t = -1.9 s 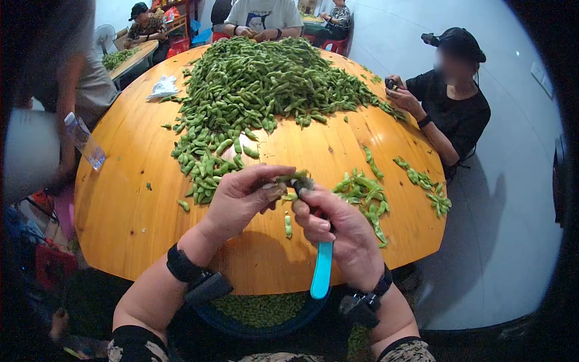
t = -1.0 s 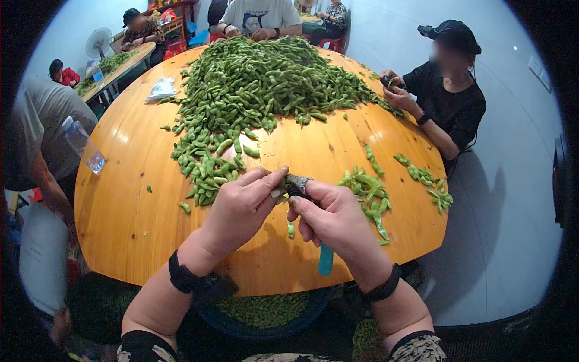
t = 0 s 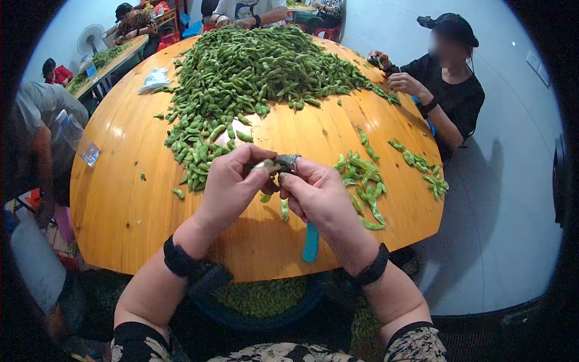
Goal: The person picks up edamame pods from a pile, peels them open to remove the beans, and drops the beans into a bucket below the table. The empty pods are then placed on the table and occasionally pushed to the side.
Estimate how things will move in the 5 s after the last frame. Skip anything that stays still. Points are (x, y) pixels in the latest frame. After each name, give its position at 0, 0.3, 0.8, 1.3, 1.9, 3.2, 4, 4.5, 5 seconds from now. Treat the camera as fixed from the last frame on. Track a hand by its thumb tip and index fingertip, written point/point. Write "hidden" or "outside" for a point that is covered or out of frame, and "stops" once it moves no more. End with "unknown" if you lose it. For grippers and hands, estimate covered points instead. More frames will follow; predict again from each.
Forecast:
small knife with turquoise handle: (312, 226) (321, 220) hidden hidden hidden (324, 238) (325, 230) (320, 225) (340, 217)
green edamame pod: (275, 167) (280, 162) (314, 180) hidden hidden hidden hidden hidden hidden
green edamame pod: hidden hidden hidden hidden (250, 138) (286, 177) (280, 173) (278, 170) (315, 157)
empty green pod husk: (287, 180) (287, 180) (287, 180) (322, 164) stops
left hand: (267, 164)/(273, 161) (256, 154)/(264, 152) (231, 201)/(236, 196) (246, 178)/(252, 167) (243, 137)/(245, 131) (280, 184)/(289, 166) (278, 171)/(287, 170) (271, 171)/(284, 163) (265, 183)/(272, 179)
right hand: (283, 177)/(272, 172) (297, 167)/(289, 163) (327, 195)/(325, 191) (333, 188)/(333, 186) (327, 199)/(324, 193) (301, 187)/(296, 195) (296, 181)/(289, 187) (291, 177)/(283, 180) (328, 165)/(320, 165)

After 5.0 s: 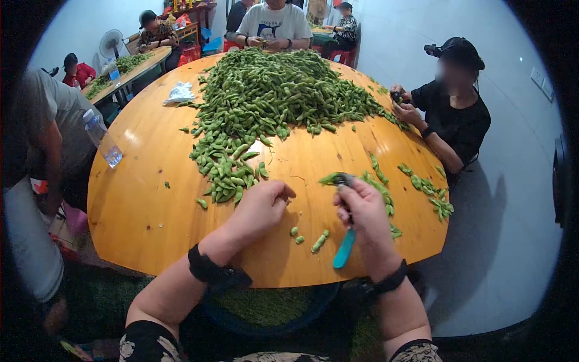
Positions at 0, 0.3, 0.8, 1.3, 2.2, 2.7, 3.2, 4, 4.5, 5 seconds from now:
small knife with turquoise handle: (350, 233) (377, 235) (364, 242) (345, 251) (341, 246) (338, 247) (330, 247) (358, 260) (382, 249) (383, 250)
green edamame pod: hidden hidden (280, 164) (308, 195) (308, 191) (302, 191) (297, 188) (323, 204) (336, 202) (336, 202)
left hand: (284, 200)/(290, 196) (250, 155)/(247, 151) (283, 168)/(280, 167) (305, 205)/(314, 184) (306, 202)/(309, 192) (305, 195)/(309, 184) (290, 190)/(300, 197) (293, 215)/(299, 221) (249, 187)/(257, 181) (242, 208)/(251, 205)
right hand: (342, 186)/(335, 186) (371, 193)/(367, 198) (344, 198)/(339, 201) (326, 207)/(318, 212) (326, 200)/(317, 199) (316, 202)/(305, 199) (311, 199)/(305, 203) (347, 213)/(339, 210) (377, 211)/(372, 212) (378, 211)/(373, 212)

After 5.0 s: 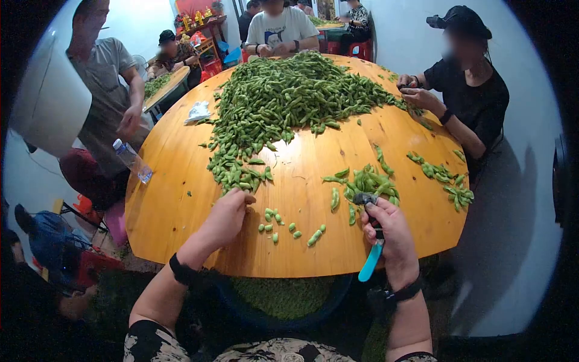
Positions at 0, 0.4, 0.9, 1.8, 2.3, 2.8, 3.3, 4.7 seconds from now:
small knife with turquoise handle: (377, 245) (378, 246) (375, 247) (375, 246) (319, 251) (312, 255) (304, 252) (308, 251)
split edamame pod piece: (316, 236) (316, 236) (320, 263) hidden hidden hidden hidden hidden
handful of shelled beans: (275, 226) (282, 227) (311, 264) hidden hidden hidden hidden hidden
left hand: (244, 208)/(253, 205) (267, 211)/(271, 204) (320, 265)/(324, 260) (221, 182)/(227, 175) (281, 202)/(289, 189) (287, 207)/(293, 193) (285, 206)/(290, 195) (281, 206)/(284, 186)
right hand: (370, 204)/(365, 206) (371, 205)/(364, 205) (369, 204)/(364, 204) (369, 205)/(363, 206) (296, 211)/(291, 214) (295, 213)/(291, 218) (294, 209)/(288, 210) (290, 206)/(286, 206)

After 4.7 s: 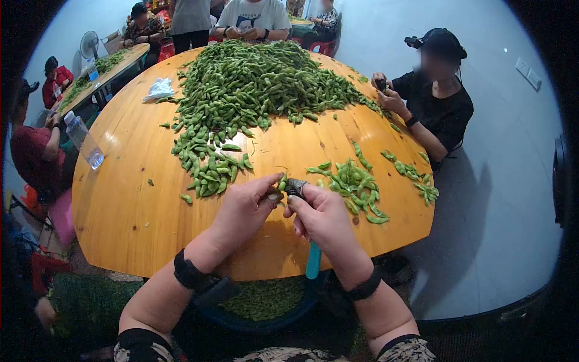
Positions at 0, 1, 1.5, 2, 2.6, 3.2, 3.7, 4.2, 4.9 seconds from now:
small knife with turquoise handle: (315, 246) (316, 246) (312, 252) (311, 255) (316, 246) (312, 251) (312, 248) (320, 263) (337, 249)
green edamame pod: (282, 185) (281, 198) (281, 202) (280, 205) (279, 200) (280, 199) (274, 196) (286, 209) (283, 250)
left hand: (275, 198)/(280, 175) (274, 205)/(281, 188) (275, 206)/(277, 196) (275, 209)/(276, 201) (278, 206)/(280, 199) (277, 203)/(277, 196) (267, 200)/(277, 192) (285, 217)/(288, 196) (273, 253)/(282, 240)
right hand: (292, 197)/(285, 198) (289, 205)/(285, 211) (286, 212)/(282, 219) (285, 213)/(279, 218) (290, 207)/(289, 215) (289, 209)/(282, 212) (290, 206)/(283, 206) (295, 221)/(286, 216) (327, 206)/(318, 196)

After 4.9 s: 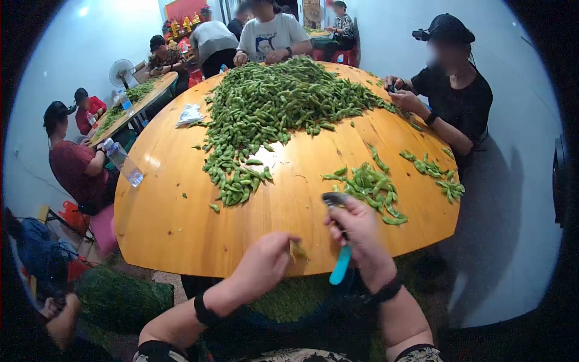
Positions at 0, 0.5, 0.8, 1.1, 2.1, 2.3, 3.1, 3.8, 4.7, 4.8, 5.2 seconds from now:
small knife with turquoise handle: (346, 249) (369, 240) (362, 243) (340, 247) (320, 253) (340, 246) (326, 247) (329, 238) (334, 241) (338, 240) (326, 244)
green edamame pod: (297, 251) (291, 263) stops
green edamame pod: hidden hidden (275, 164) (307, 197) (290, 187) (288, 183) (300, 197) (297, 192) (311, 191) (317, 188) (304, 189)
left hand: (284, 252)/(293, 240) (254, 161)/(256, 156) (272, 166)/(275, 162) (304, 204)/(310, 189) (284, 188)/(295, 181) (289, 186)/(300, 179) (294, 206)/(303, 187) (288, 193)/(300, 182) (280, 178)/(286, 179) (277, 178)/(284, 180) (299, 194)/(300, 196)
right hand: (333, 207)/(326, 199) (358, 199)/(355, 201) (344, 203)/(339, 204) (318, 208)/(314, 216) (309, 206)/(299, 201) (318, 201)/(310, 197) (306, 205)/(302, 209) (309, 196)/(304, 199) (325, 197)/(320, 194) (330, 196)/(325, 192) (312, 198)/(307, 192)

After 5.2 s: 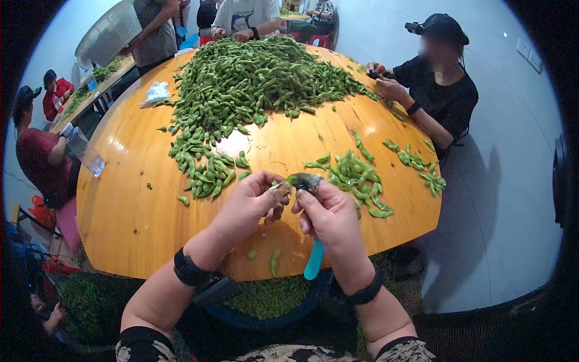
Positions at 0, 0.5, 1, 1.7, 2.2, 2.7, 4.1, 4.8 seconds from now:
small knife with turquoise handle: (318, 243) (325, 249) (355, 231) hidden hidden hidden hidden hidden
green edamame pod: (291, 181) (291, 186) (271, 191) (278, 197) (284, 195) (279, 201) stops
left hand: (286, 187)/(285, 188) (284, 189)/(280, 190) (275, 189)/(282, 178) (267, 171)/(292, 176) (271, 174)/(291, 180) (246, 165)/(259, 167) (274, 186)/(281, 178) (277, 199)/(278, 200)
right hand: (301, 192)/(295, 184) (312, 201)/(304, 202) (336, 180)/(327, 176) (298, 190)/(300, 187) (296, 181)/(301, 176) (293, 216)/(295, 207) (286, 199)/(296, 195) (290, 205)/(301, 203)

